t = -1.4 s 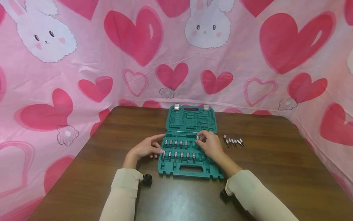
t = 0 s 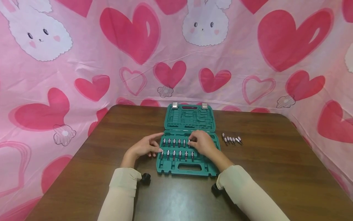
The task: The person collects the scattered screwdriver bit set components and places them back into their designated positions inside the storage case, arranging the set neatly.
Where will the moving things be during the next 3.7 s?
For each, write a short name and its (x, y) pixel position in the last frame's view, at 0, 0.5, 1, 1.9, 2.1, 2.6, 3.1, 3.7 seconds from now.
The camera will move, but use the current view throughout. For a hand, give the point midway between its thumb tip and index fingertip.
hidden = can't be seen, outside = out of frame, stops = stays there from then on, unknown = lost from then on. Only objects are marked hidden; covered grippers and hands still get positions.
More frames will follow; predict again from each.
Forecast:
right hand: (188, 143) (188, 144) (189, 146) (208, 141) (213, 141) (225, 141) (233, 143) (238, 143)

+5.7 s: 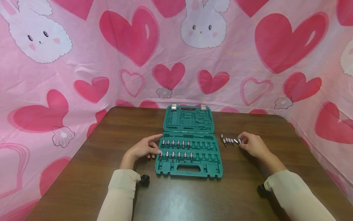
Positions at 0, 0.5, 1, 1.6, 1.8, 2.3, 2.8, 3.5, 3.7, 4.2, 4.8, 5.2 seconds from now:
silver socket screwdriver bit: (240, 141) (234, 139) (228, 137) (222, 137) (220, 137) (214, 138) (207, 139) (201, 140) (199, 140) (195, 141) stops
right hand: (241, 143) (235, 141) (229, 139) (222, 139) (220, 139) (214, 139) (207, 141) (200, 142) (198, 143) (194, 143) stops

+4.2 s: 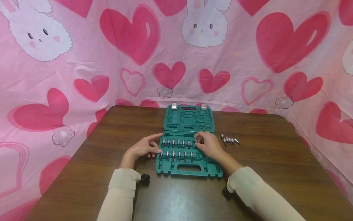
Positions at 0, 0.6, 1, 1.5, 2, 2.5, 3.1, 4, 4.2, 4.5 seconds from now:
right hand: (195, 143) (193, 143) (193, 143) (193, 144) (193, 145) (194, 145) (206, 139) (227, 139) (230, 138) (232, 139)

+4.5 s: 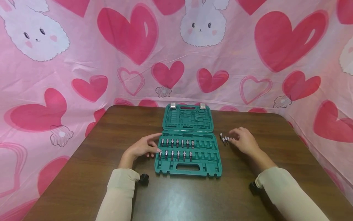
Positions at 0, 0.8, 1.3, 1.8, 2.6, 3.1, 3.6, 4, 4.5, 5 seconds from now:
silver socket screwdriver bit: hidden (235, 140) (235, 140) (232, 139) (224, 139) (217, 141) (212, 144) (208, 145) (204, 147) (200, 149)
right hand: (231, 138) (235, 141) (236, 142) (234, 140) (224, 140) (217, 143) (211, 145) (207, 146) (203, 149) (200, 151)

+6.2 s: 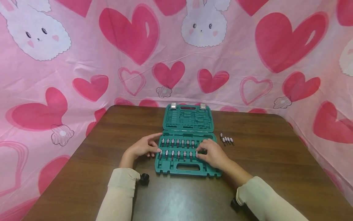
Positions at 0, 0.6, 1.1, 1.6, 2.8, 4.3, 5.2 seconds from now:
right hand: (196, 156) (196, 154) (196, 153) (196, 152) (219, 138) (232, 139) (233, 141)

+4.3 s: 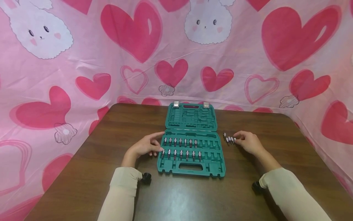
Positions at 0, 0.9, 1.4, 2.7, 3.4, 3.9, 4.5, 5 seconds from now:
silver socket screwdriver bit: (235, 140) (236, 140) (231, 138) (215, 137) (204, 139) (201, 143) stops
right hand: (236, 139) (237, 141) (232, 139) (215, 138) (204, 140) (201, 143) stops

